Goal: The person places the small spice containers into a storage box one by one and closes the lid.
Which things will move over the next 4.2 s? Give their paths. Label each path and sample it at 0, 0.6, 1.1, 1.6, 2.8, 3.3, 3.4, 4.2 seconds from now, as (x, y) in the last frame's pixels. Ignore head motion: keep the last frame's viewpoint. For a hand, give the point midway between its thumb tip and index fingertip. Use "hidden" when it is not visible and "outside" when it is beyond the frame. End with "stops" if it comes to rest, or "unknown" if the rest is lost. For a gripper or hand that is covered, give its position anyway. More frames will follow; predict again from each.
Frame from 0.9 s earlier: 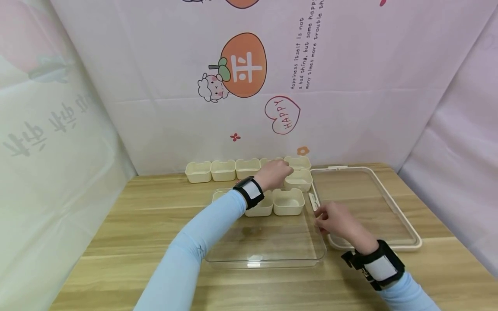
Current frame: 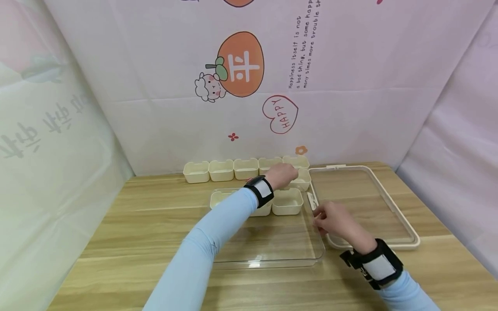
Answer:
small cream spice container: (300, 180) (300, 180) (299, 180) (300, 178) (284, 170) (281, 174) (279, 176) (262, 188)
left hand: (293, 178) (293, 179) (292, 180) (292, 178) (272, 173) (269, 178) (266, 180) (252, 194)

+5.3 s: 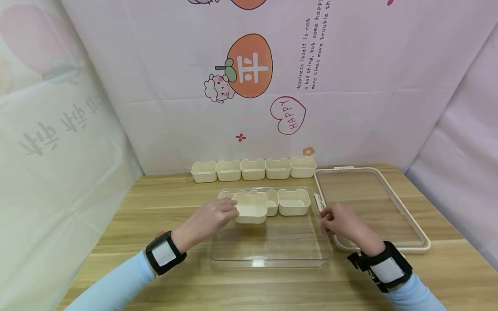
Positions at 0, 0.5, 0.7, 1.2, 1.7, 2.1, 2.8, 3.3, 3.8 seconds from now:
small cream spice container: (250, 207) (243, 215) (242, 217) (238, 220) (236, 222) (235, 222) stops
left hand: (238, 216) (233, 223) (231, 225) (228, 226) (227, 228) (225, 229) stops

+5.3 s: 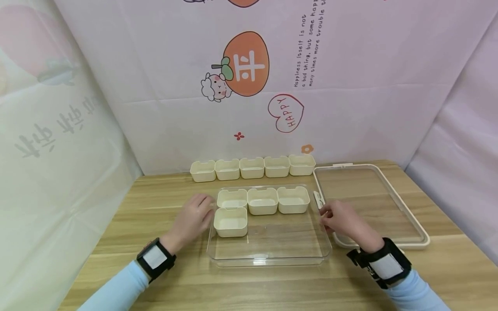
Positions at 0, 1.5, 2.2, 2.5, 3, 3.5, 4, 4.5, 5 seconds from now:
left hand: (219, 206) (202, 172) (203, 173) (203, 173) (201, 176) (201, 175) (199, 174) (203, 173) (206, 175)

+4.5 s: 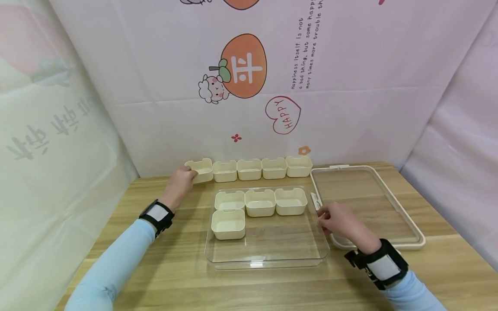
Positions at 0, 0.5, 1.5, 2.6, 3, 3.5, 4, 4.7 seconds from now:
small cream spice container: (200, 170) (204, 170) (218, 176) (238, 184) (247, 189) (257, 196) (264, 202) (270, 210)
left hand: (200, 175) (204, 177) (219, 185) (236, 193) (242, 198) (248, 205) (257, 210) (261, 217)

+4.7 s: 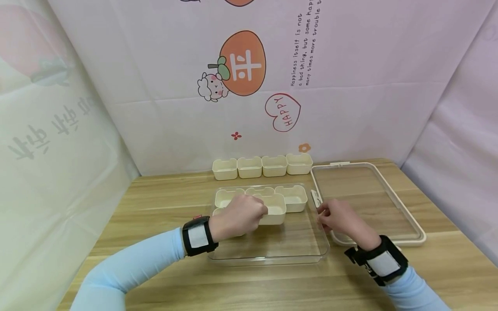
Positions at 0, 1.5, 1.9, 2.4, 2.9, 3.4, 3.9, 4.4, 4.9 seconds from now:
small cream spice container: (270, 208) (269, 219) (268, 219) (265, 219) stops
left hand: (261, 215) (263, 222) (263, 224) (259, 223) (258, 223) (257, 222) (258, 224) (264, 204) (249, 180)

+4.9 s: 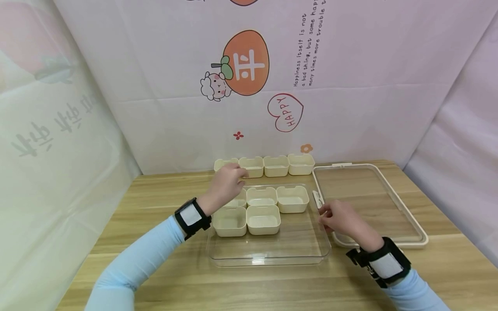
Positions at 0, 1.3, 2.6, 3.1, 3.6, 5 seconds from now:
small cream spice container: (224, 164) (224, 164) (229, 169) (227, 166) (224, 161) (248, 169)
left hand: (251, 180) (223, 169) (221, 173) (220, 170) (223, 167) (245, 175)

